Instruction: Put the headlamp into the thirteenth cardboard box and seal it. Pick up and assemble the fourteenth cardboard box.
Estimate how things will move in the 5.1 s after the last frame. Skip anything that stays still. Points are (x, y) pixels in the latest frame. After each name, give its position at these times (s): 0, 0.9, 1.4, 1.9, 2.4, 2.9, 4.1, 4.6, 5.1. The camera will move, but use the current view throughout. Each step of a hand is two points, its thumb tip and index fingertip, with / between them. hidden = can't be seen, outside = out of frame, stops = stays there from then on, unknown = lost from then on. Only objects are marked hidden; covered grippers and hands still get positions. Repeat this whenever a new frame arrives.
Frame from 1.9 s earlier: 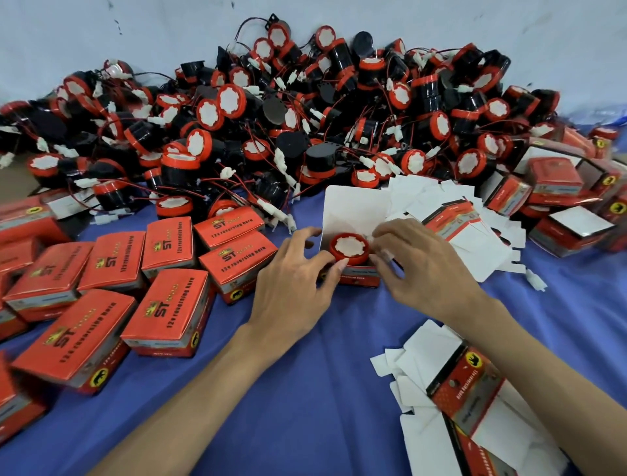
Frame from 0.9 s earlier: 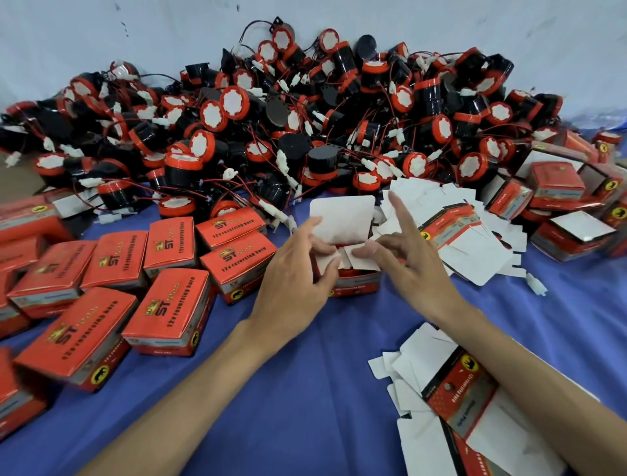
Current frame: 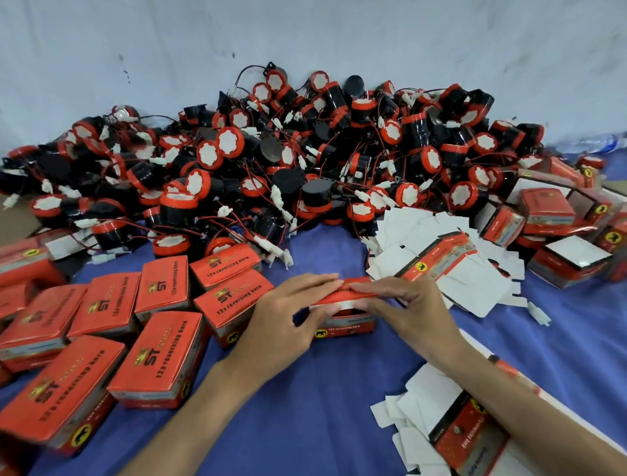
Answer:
red cardboard box: (344, 309) (346, 309) (349, 312) (328, 290) (303, 277) (283, 281) stops
red cardboard box: (438, 259) (438, 259) (438, 259) (421, 270) (440, 240) (344, 280) (341, 286) (338, 292) (324, 296)
left hand: (335, 302)/(339, 272) (340, 314)/(342, 286) (346, 313)/(351, 288) (314, 296)/(324, 271) (304, 288)/(296, 260) (320, 295)/(335, 286) (308, 299)/(313, 241) (341, 297)/(318, 255) (310, 301)/(302, 240)
right hand: (357, 300)/(350, 279) (358, 310)/(353, 294) (358, 322)/(354, 295) (400, 264)/(419, 239) (492, 214)/(489, 223) (383, 263)/(368, 250) (356, 298)/(355, 233) (357, 308)/(349, 241) (340, 282)/(355, 237)

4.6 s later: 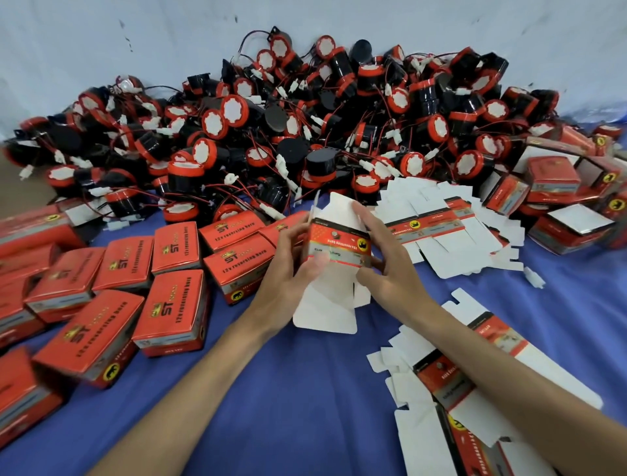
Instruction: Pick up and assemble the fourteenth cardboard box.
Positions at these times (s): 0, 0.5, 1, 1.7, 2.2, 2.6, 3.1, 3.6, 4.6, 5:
red cardboard box: (337, 247) (324, 251) (328, 262) (334, 273) (329, 276) (328, 275) (329, 275) (331, 277) (328, 269) (335, 258)
left hand: (341, 255)/(320, 218) (312, 261)/(305, 205) (311, 243)/(320, 231) (324, 251)/(318, 239) (317, 253)/(308, 244) (317, 241)/(306, 236) (306, 238)/(321, 242) (317, 230)/(319, 249) (314, 235)/(307, 248) (330, 245)/(326, 230)
right hand: (357, 269)/(351, 205) (341, 245)/(356, 201) (338, 253)/(355, 213) (343, 247)/(364, 237) (338, 248)/(343, 221) (340, 243)/(349, 217) (346, 239)/(336, 238) (349, 237)/(337, 256) (338, 226)/(323, 237) (358, 232)/(359, 266)

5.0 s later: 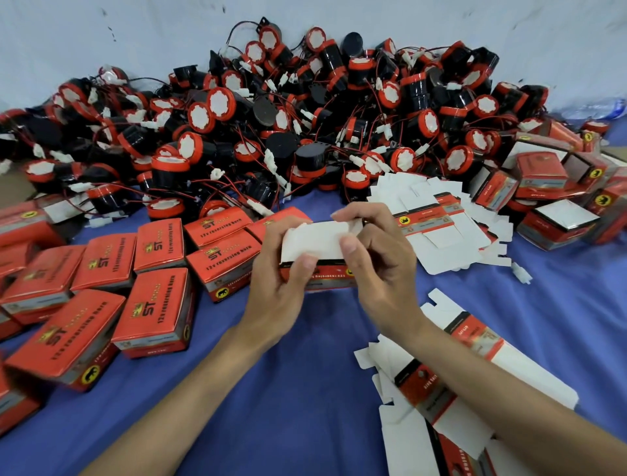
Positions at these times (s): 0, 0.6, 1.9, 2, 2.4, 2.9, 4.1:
red cardboard box: (319, 255) (309, 264) (322, 268) (322, 268) (321, 267) (328, 264) (315, 265)
left hand: (316, 242)/(312, 226) (314, 252)/(298, 225) (317, 272)/(321, 241) (316, 268)/(321, 239) (313, 269)/(320, 239) (361, 286)/(326, 220) (290, 263)/(305, 230)
right hand: (344, 228)/(346, 263) (335, 239)/(320, 231) (328, 272)/(329, 239) (329, 271)/(329, 239) (325, 263)/(327, 237) (359, 246)/(357, 209) (364, 184)/(356, 174)

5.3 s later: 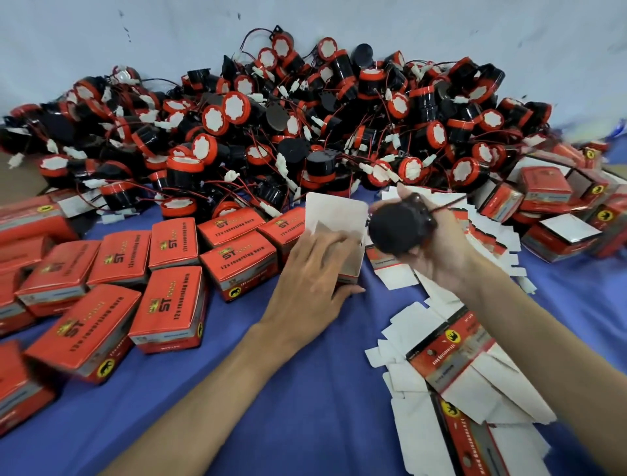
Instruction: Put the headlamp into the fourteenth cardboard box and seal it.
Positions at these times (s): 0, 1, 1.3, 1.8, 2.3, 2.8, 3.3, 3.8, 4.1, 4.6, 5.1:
red cardboard box: (341, 257) (344, 256) (344, 256) (344, 256) (344, 256) (344, 256) (344, 256) (352, 269) (345, 269) (344, 268) (332, 269)
black and red headlamp: (400, 226) (307, 245) (294, 239) (292, 243) (304, 267) (339, 288) (330, 275) (336, 225) (346, 233) (343, 236) (344, 258)
left hand: (356, 278)/(347, 238) (319, 253)/(295, 213) (296, 253)/(281, 218) (272, 239)/(284, 215) (293, 261)/(309, 222) (345, 301)/(344, 236) (322, 267)/(323, 224) (325, 254)/(318, 217) (316, 256)/(317, 227) (316, 257)/(307, 242) (319, 262)/(310, 246)
right hand: (400, 189)/(377, 207) (334, 291)/(341, 225) (328, 311)/(318, 266) (340, 287)/(339, 281) (376, 238)/(341, 236) (353, 247)/(341, 244) (322, 295)/(323, 230) (332, 235)/(312, 192) (345, 246)/(318, 205) (352, 249)/(321, 219) (350, 260)/(329, 263)

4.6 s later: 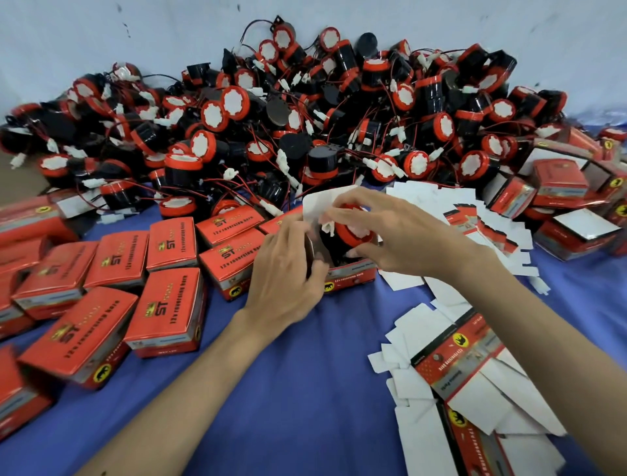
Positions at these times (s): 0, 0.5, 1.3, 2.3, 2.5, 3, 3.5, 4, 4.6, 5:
red cardboard box: (345, 271) (332, 273) (331, 271) (329, 269) (331, 271) (333, 273) (332, 276) (325, 273) (331, 275) (336, 270)
black and red headlamp: (345, 236) (345, 258) (336, 255) hidden hidden hidden hidden hidden (337, 257) hidden
left hand: (316, 258)/(308, 242) (319, 263)/(310, 246) (317, 257)/(312, 240) (318, 260)/(312, 245) (317, 261)/(311, 245) (318, 261)/(313, 240) (317, 263)/(320, 228) (316, 246)/(316, 219) (323, 245)/(321, 234) (334, 250)/(321, 224)
right hand: (355, 249)/(321, 218) (352, 261)/(331, 264) (332, 253)/(330, 256) (333, 252)/(315, 243) (332, 253)/(320, 261) (312, 243)/(308, 255) (318, 255)/(308, 258) (320, 256)/(313, 269) (349, 266)/(336, 237) (352, 250)/(348, 232)

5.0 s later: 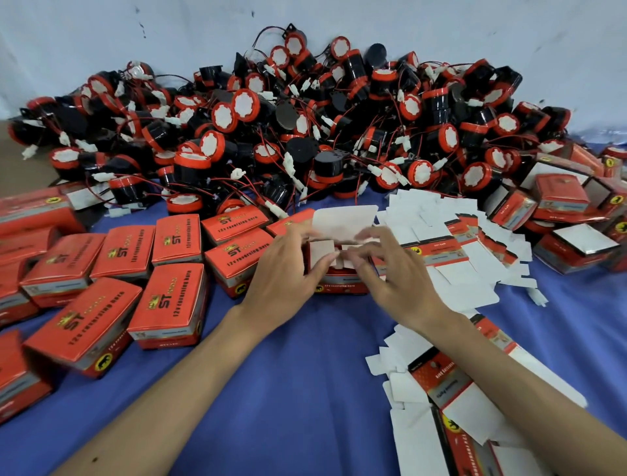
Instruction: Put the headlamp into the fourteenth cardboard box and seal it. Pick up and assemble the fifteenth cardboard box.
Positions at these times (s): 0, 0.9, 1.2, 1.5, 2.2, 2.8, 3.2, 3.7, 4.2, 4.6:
red cardboard box: (339, 270) (348, 274) (350, 274) (351, 276) (346, 263) (274, 281) stops
red cardboard box: (435, 252) (435, 252) (435, 252) (435, 252) (410, 259) (398, 231) (365, 241) (374, 247) (365, 266) (361, 272)
left hand: (336, 252)/(325, 227) (334, 264)/(342, 244) (333, 271)/(339, 254) (348, 280)/(351, 248) (339, 275)/(351, 252) (312, 279)/(309, 256) (368, 275)/(366, 247) (339, 279)/(347, 206) (350, 264)/(332, 220) (349, 266)/(340, 223)
right hand: (354, 254)/(351, 236) (353, 265)/(351, 244) (366, 265)/(372, 264) (362, 275)/(365, 256) (386, 251)/(406, 230) (395, 237)/(437, 203) (364, 251)/(377, 223) (388, 264)/(401, 200) (372, 298)/(376, 232) (361, 271)/(383, 226)

